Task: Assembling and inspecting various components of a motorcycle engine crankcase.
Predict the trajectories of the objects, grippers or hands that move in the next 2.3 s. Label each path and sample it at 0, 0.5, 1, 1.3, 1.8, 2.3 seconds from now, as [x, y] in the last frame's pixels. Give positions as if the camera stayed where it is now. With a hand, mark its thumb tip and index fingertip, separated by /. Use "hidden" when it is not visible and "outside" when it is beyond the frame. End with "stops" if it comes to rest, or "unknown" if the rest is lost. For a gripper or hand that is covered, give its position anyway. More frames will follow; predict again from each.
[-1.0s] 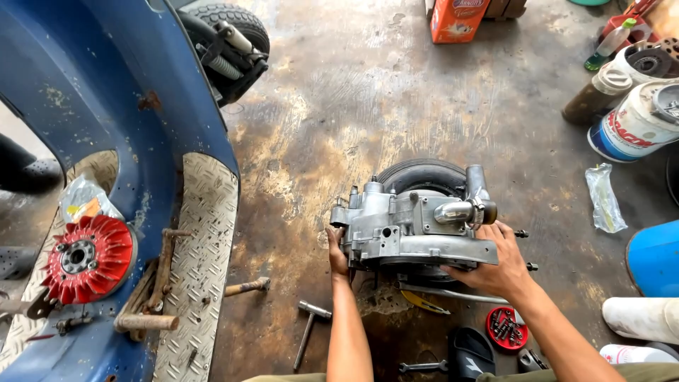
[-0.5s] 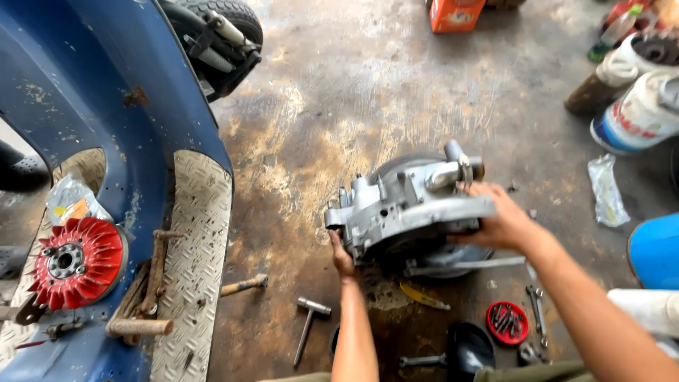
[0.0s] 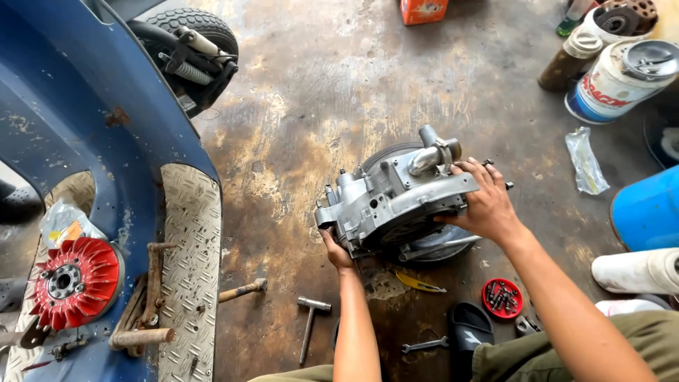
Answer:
left hand: [320, 222]/[333, 218] [318, 221]/[331, 217] [316, 223]/[330, 218] [314, 223]/[330, 219] [320, 220]/[341, 217] [308, 234]/[334, 219]
right hand: [437, 222]/[453, 167] [460, 226]/[482, 198] [458, 231]/[463, 219] [458, 225]/[448, 232] [448, 231]/[445, 231] [399, 231]/[406, 201]

